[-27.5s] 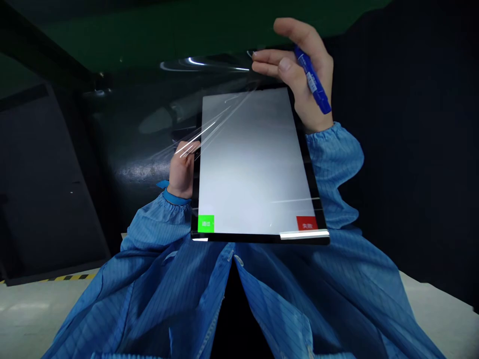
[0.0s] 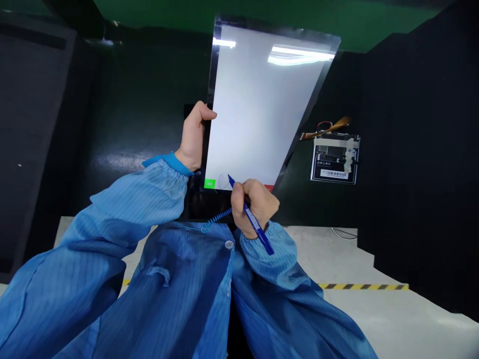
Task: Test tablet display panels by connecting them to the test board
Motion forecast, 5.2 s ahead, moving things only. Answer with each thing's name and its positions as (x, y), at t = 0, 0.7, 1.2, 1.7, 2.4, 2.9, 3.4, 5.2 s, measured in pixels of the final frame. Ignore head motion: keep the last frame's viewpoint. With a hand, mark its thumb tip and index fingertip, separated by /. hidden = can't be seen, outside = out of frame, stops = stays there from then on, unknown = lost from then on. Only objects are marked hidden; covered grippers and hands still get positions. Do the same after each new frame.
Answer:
tablet display panel: (258, 112) (259, 113) (257, 114) (256, 114) (256, 115) (256, 115) (256, 116) (254, 69)
blue marker pen: (251, 216) (267, 219) (266, 220) (273, 222) (269, 222) (280, 221) (278, 219) (345, 181)
right hand: (234, 184)/(240, 205) (250, 186)/(256, 204) (249, 186)/(255, 205) (255, 185)/(261, 206) (251, 187)/(258, 207) (264, 186)/(266, 206) (264, 186)/(264, 204) (298, 147)/(294, 147)

